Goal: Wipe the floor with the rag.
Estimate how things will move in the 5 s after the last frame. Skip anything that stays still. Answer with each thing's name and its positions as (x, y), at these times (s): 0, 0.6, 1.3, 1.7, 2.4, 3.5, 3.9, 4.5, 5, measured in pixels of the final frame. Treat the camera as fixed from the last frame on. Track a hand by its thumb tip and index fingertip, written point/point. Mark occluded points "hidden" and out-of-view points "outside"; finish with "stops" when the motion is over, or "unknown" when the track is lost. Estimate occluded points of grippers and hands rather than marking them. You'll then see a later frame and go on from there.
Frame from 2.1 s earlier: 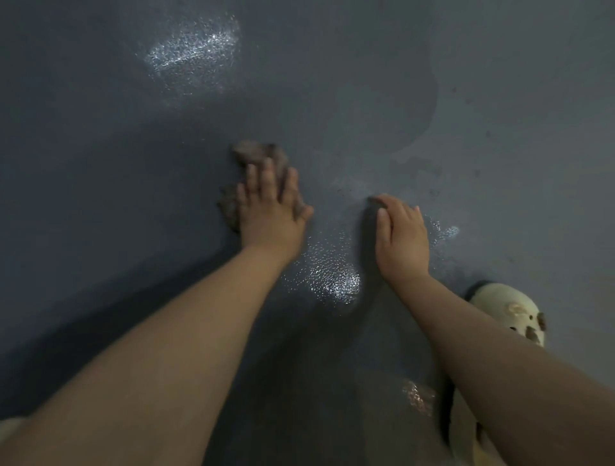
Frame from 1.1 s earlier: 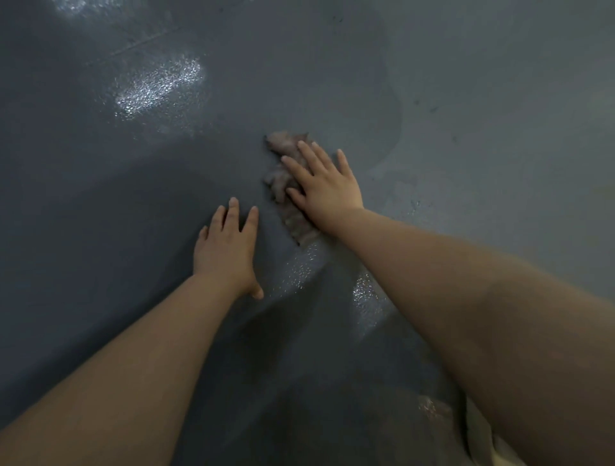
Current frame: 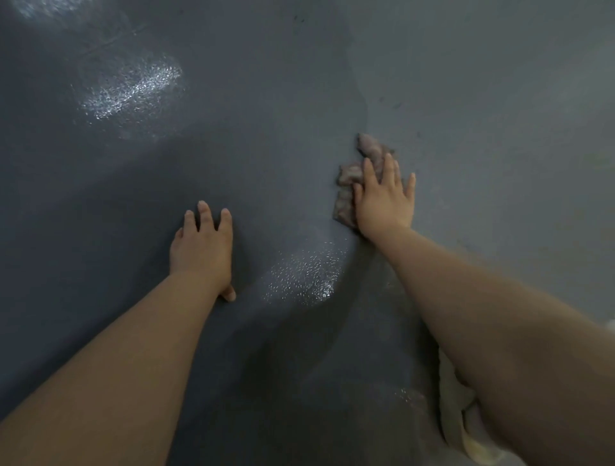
brown patterned rag: (361, 179) (358, 270) (389, 132) (345, 111) (331, 262) (315, 248) (235, 382) (238, 216) (104, 340)
left hand: (234, 297)/(221, 203) (235, 297)/(222, 202) (236, 293)/(220, 202) (237, 290)/(222, 200) (233, 291)/(209, 224) (253, 430)/(203, 348) (250, 436)/(191, 364) outside/(110, 388) outside/(97, 394)
right hand: (359, 181)/(370, 156) (335, 270)/(373, 267) (371, 127)/(408, 111) (321, 111)/(345, 89) (330, 278)/(336, 254) (307, 270)/(313, 235) (255, 424)/(244, 382) (228, 228)/(236, 192) (115, 347)/(81, 322)

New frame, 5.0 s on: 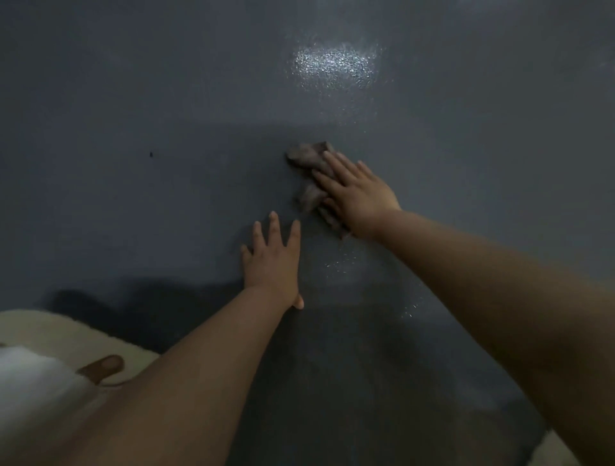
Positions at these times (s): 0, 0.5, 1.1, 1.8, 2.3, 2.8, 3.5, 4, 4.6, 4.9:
brown patterned rag: (317, 184) (383, 129) (244, 182) (247, 172) (295, 185) (126, 208) (64, 249) (128, 239) (162, 301) (98, 279)
left hand: (302, 302)/(293, 214) (301, 299)/(293, 213) (296, 298)/(291, 223) (293, 191)/(258, 149) (324, 222)/(320, 178) (173, 204)/(135, 185) (91, 232)/(54, 220) (155, 234)/(126, 204) (203, 307)/(188, 294) (131, 271)/(96, 244)
right hand: (323, 193)/(314, 162) (370, 129)/(388, 104) (323, 214)/(318, 198) (321, 206)/(326, 181) (330, 186)/(333, 179) (263, 201)/(269, 174) (203, 233)/(203, 200) (202, 241)/(204, 204) (196, 240)/(209, 206) (198, 241)/(209, 206)

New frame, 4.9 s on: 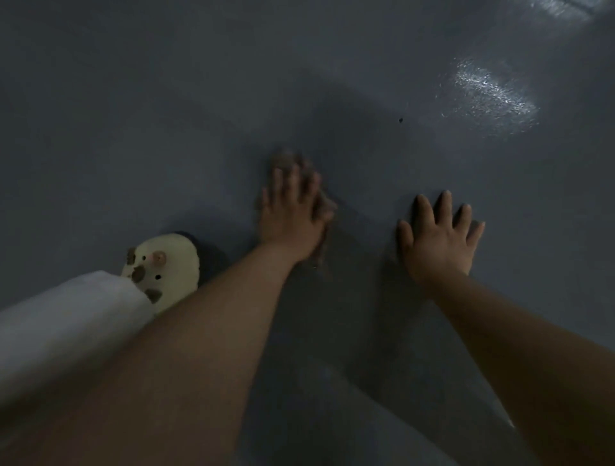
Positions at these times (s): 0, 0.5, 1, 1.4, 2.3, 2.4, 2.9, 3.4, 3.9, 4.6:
brown patterned rag: (300, 200) (336, 277) (255, 205) (408, 305) (492, 306) (530, 325) (450, 305) (437, 336) (559, 374) (472, 349)
left hand: (327, 209)/(312, 169) (373, 311)/(349, 278) (288, 209)/(257, 180) (452, 359)/(448, 305) (391, 364)/(389, 293) (390, 361)/(388, 293) (383, 361)/(383, 294) (380, 354)/(382, 289) stops
right hand: (402, 220)/(423, 194) (405, 227)/(422, 198) (405, 244)/(423, 219) (443, 258)/(455, 236) (469, 308)/(491, 284) (506, 316)/(536, 299) (438, 318)/(448, 290) (407, 355)/(417, 333) (532, 376)/(557, 350) (451, 369)/(456, 345)

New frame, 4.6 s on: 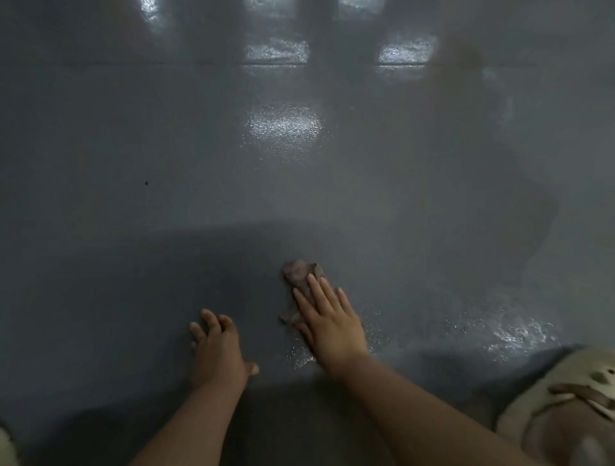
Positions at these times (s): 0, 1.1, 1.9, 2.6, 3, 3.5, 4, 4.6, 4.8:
brown patterned rag: (304, 298) (330, 292) (457, 362) (442, 331) (411, 291) (403, 266) (525, 290) (532, 273) (530, 286)
left hand: (255, 358)/(219, 311) (254, 359)/(217, 311) (379, 436)/(353, 348) (412, 381)/(398, 302) (398, 335)/(381, 270) (402, 316)/(391, 256) (420, 337)/(412, 263) stops
right hand: (301, 324)/(303, 304) (341, 314)/(337, 293) (486, 400)/(485, 367) (457, 366)/(462, 318) (417, 314)/(424, 275) (404, 296)/(397, 278) (498, 293)/(522, 284) (515, 276)/(531, 263) (500, 286)/(523, 275)

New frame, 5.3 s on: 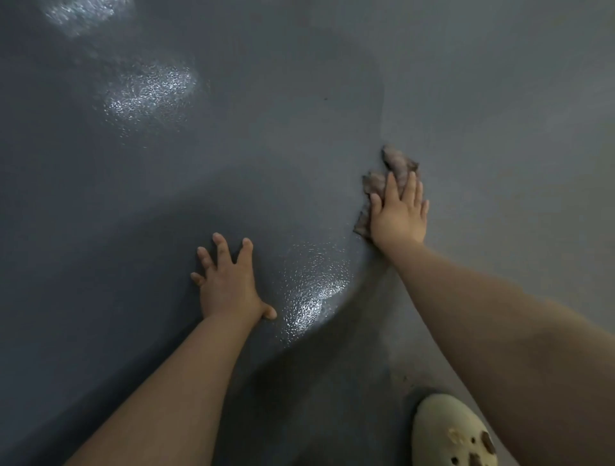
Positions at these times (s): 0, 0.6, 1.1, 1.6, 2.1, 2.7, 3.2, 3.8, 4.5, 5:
brown patterned rag: (384, 188) (312, 262) (438, 273) (371, 273) (365, 324) (423, 328) (409, 250) (246, 378) (225, 406) (258, 214)
left hand: (275, 310)/(243, 233) (281, 338)/(246, 269) (311, 377)/(283, 288) (309, 380)/(282, 288) (305, 374)/(282, 289) (308, 377)/(284, 289) (295, 377)/(273, 303) (204, 460)/(154, 367) (199, 448)/(157, 364) (209, 454)/(159, 362)
right hand: (374, 194)/(392, 172) (294, 292)/(301, 263) (425, 283)/(447, 265) (359, 289)/(367, 263) (334, 349)/(355, 323) (392, 338)/(416, 329) (381, 256)/(410, 240) (266, 420)/(254, 385) (238, 458)/(226, 412) (241, 237)/(250, 203)

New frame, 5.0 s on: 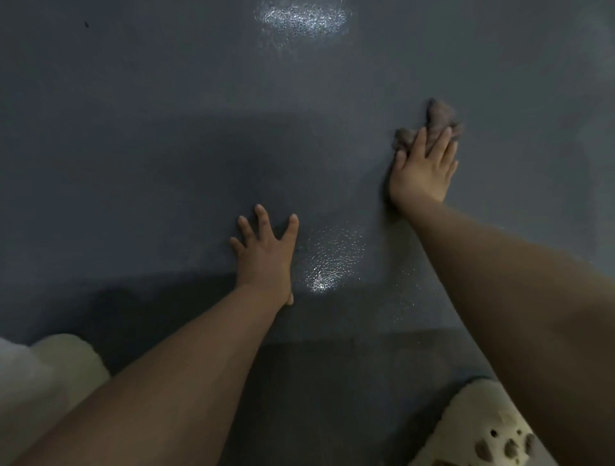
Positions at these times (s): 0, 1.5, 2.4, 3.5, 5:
brown patterned rag: (428, 139) (228, 231) (220, 223) (215, 172) (171, 48)
left hand: (291, 298)/(290, 209) (191, 276)/(173, 214) (190, 277)/(181, 215) (157, 245)/(116, 179) (103, 234)/(67, 156)
right hand: (401, 151)/(424, 126) (253, 273)/(252, 236) (210, 256)/(228, 201) (193, 199)/(198, 164) (162, 67)/(159, 35)

